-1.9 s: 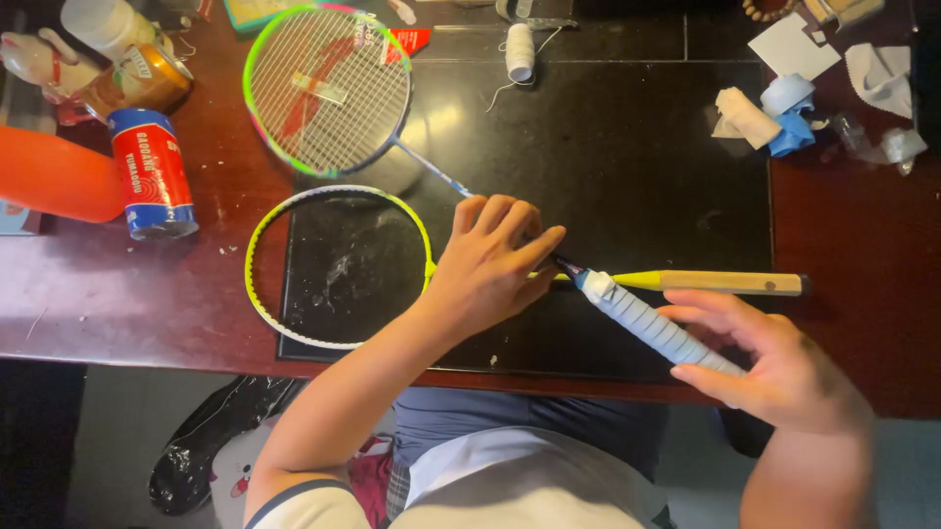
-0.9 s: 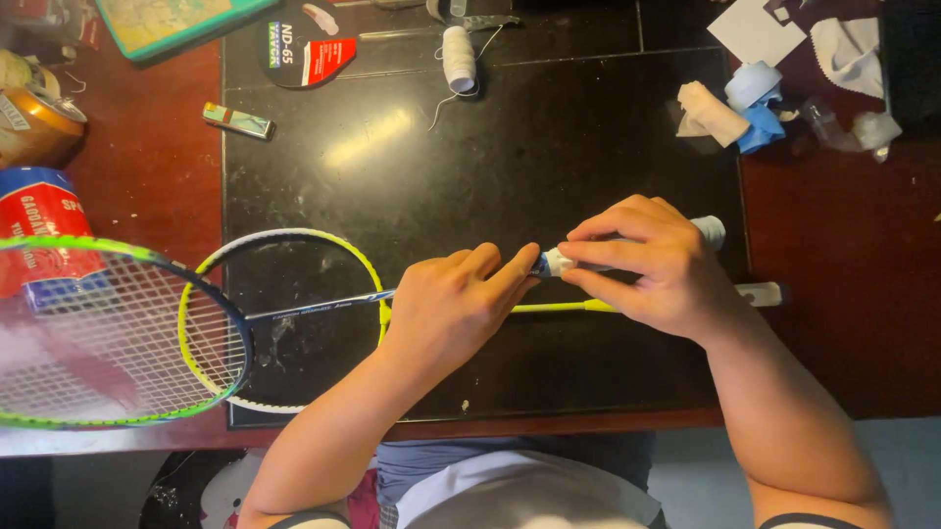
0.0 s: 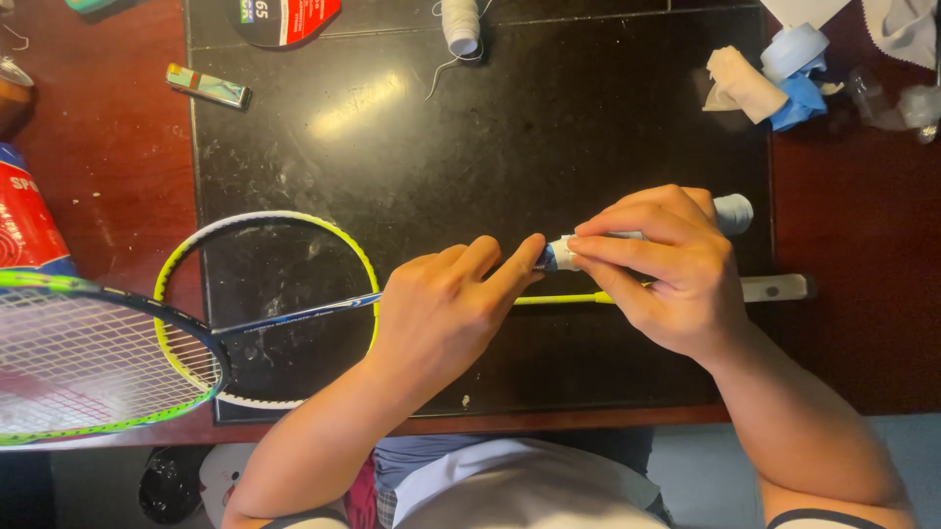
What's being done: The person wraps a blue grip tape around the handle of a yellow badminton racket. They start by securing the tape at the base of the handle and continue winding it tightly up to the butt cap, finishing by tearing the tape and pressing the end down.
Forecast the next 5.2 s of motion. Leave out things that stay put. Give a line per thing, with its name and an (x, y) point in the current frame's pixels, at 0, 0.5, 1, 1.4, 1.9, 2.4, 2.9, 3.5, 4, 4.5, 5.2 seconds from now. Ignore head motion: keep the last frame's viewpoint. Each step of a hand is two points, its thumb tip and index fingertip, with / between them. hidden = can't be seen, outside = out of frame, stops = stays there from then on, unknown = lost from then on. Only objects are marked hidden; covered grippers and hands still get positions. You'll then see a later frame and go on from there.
blue and green strung badminton racket: (332, 309) (328, 317) (335, 317) (336, 315) (335, 311) (327, 311) (324, 332) (324, 336) (329, 339) (325, 347) (330, 349)
left hand: (523, 285)/(537, 235) (522, 290)/(537, 241) (539, 292)/(535, 246) (540, 297)/(529, 259) (536, 306)/(534, 273) (521, 310)/(535, 270) (513, 304)/(527, 260) (514, 292)/(509, 247) (519, 301)/(509, 253) (518, 294)/(505, 251) (520, 291)/(504, 251)
right hand: (577, 259)/(580, 248) (587, 260)/(587, 249) (588, 283)/(588, 252) (590, 275)/(591, 258) (581, 304)/(580, 250) (588, 308)/(590, 268) (580, 293)/(587, 278) (585, 300)/(592, 280) (572, 288)/(569, 273) (565, 284)/(562, 267) (568, 279)/(570, 264)

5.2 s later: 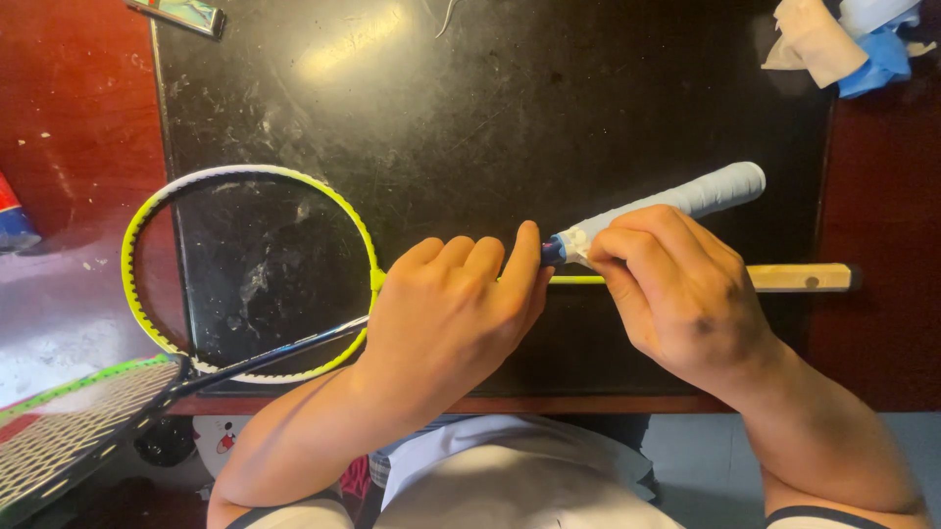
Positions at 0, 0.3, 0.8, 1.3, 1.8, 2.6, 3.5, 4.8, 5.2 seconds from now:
blue and green strung badminton racket: (321, 338) (330, 359) (342, 365) (342, 361) (341, 361) (339, 333) (334, 337) (348, 335) (347, 328)
left hand: (541, 274)/(526, 227) (549, 270)/(551, 218) (560, 278)/(556, 219) (554, 282)/(561, 221) (546, 270)/(545, 219) (547, 285)/(572, 212) (547, 256)/(557, 229) (565, 254)/(563, 240) (584, 271)/(564, 228)
right hand: (596, 260)/(603, 246) (601, 252)/(614, 240) (600, 254)/(624, 252) (610, 267)/(637, 265) (589, 259)/(620, 249) (593, 246)/(619, 239) (583, 250)/(598, 253) (603, 253)/(608, 248) (622, 249)/(627, 249)

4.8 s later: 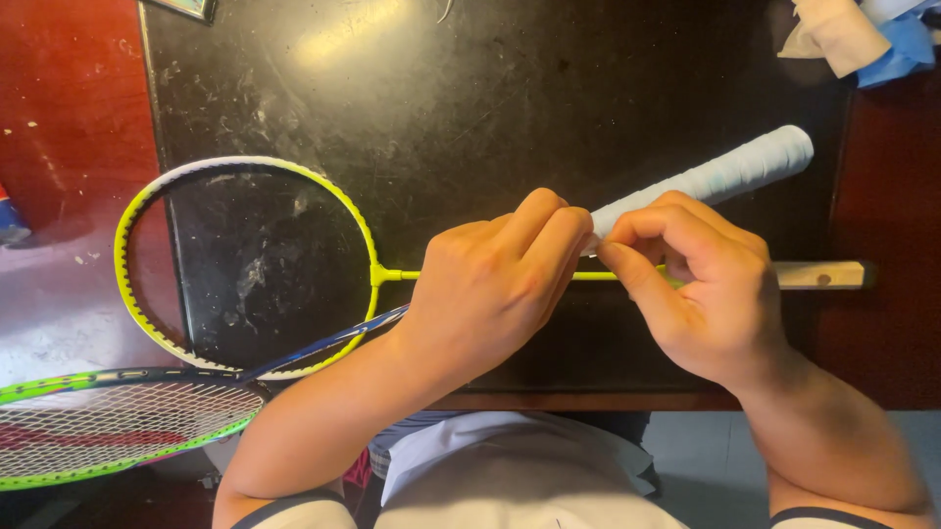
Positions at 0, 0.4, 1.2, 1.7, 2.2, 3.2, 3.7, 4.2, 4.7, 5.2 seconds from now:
blue and green strung badminton racket: (350, 332) (348, 324) (337, 334) (335, 332) (330, 323) (330, 342) (327, 352) (334, 365) stops
left hand: (572, 250)/(571, 236) (591, 268)/(572, 223) (589, 281)/(566, 247) (590, 285)/(569, 252) (572, 294)/(564, 243) (548, 306)/(567, 249) (539, 306)/(561, 251) (552, 305)/(572, 252) stops
right hand: (611, 249)/(616, 244) (630, 244)/(634, 244) (620, 259)/(620, 250) (620, 265)/(621, 253) (614, 268)/(613, 251) (614, 272)/(620, 257) (606, 291)/(611, 261) (610, 279)/(618, 259) (622, 268)/(633, 259) (629, 276)/(634, 266)

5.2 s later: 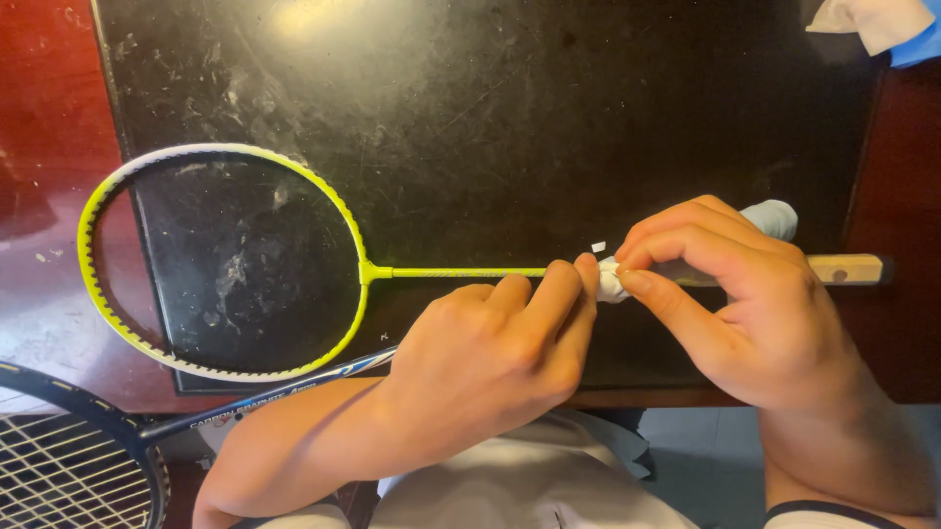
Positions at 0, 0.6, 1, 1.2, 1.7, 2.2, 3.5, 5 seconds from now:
blue and green strung badminton racket: (318, 381) (325, 371) (330, 373) (328, 375) (323, 375) (322, 372) (325, 370) (319, 341)
left hand: (553, 313)/(576, 257) (577, 329)/(614, 293) (580, 329)/(618, 289) (578, 334)/(620, 290) (570, 338)/(613, 288) (571, 340)/(614, 302) (584, 336)/(599, 308) (551, 330)/(594, 290)
right hand: (635, 278)/(640, 267) (644, 289)/(633, 275) (641, 290)/(644, 274) (642, 285)/(645, 274) (644, 271)/(644, 265) (650, 309)/(645, 286) (640, 297)/(657, 280) (676, 309)/(673, 263)

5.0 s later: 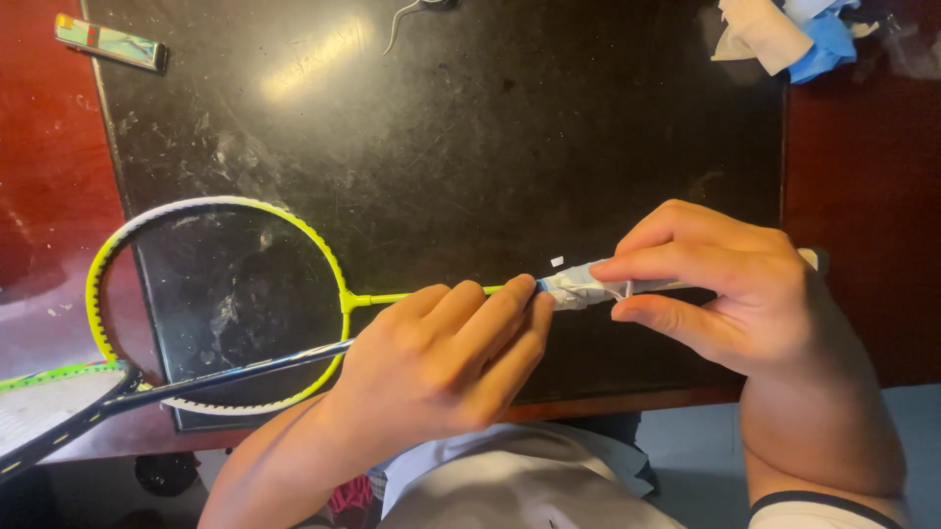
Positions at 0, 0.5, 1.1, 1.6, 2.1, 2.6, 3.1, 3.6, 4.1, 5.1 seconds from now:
blue and green strung badminton racket: (294, 357) (291, 344) (284, 355) (287, 346) (289, 351) (295, 364) (301, 371) (301, 377) (297, 386) (265, 382)
left hand: (506, 338)/(537, 298) (543, 330)/(525, 278) (535, 326)/(532, 282) (540, 325)/(530, 279) (539, 323)/(517, 269) (514, 329)/(533, 277) (507, 319)/(524, 257) (490, 329)/(514, 250) (486, 336)/(514, 248) (483, 318)/(496, 242)
right hand: (619, 311)/(610, 269) (588, 298)/(593, 284) (599, 298)/(605, 278) (599, 299)/(602, 274) (596, 307)/(614, 285) (568, 292)/(580, 277) (561, 286)/(576, 271) (554, 274)/(560, 259) (570, 276)/(565, 285) (565, 320)/(555, 323)

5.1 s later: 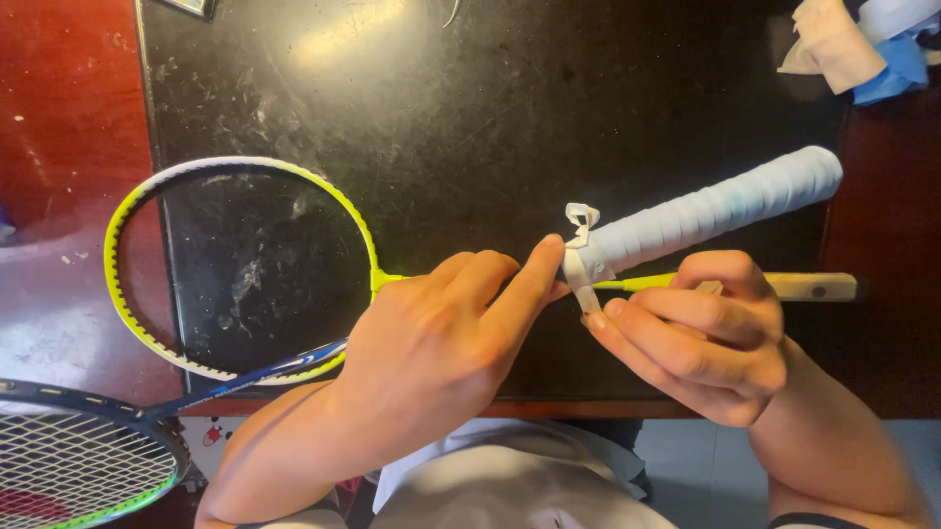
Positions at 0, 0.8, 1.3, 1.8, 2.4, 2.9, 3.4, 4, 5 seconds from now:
blue and green strung badminton racket: (297, 363) (290, 344) (304, 335) (313, 325) (314, 303) (316, 319) (333, 304) (313, 312) (303, 332)
left hand: (525, 316)/(549, 237) (525, 291)/(531, 260) (520, 320)/(553, 259) (525, 314)/(552, 259) (557, 324)/(580, 301) (566, 352)/(587, 333) (572, 353)/(638, 317) (571, 338)/(570, 285) (534, 382)/(594, 319)
right hand: (604, 325)/(596, 328) (600, 313)/(597, 299) (616, 306)/(636, 290) (602, 302)/(598, 279) (606, 283)/(598, 260) (627, 260)/(628, 247) (662, 235)/(678, 231) (661, 254)/(664, 226) (620, 267)/(618, 245)

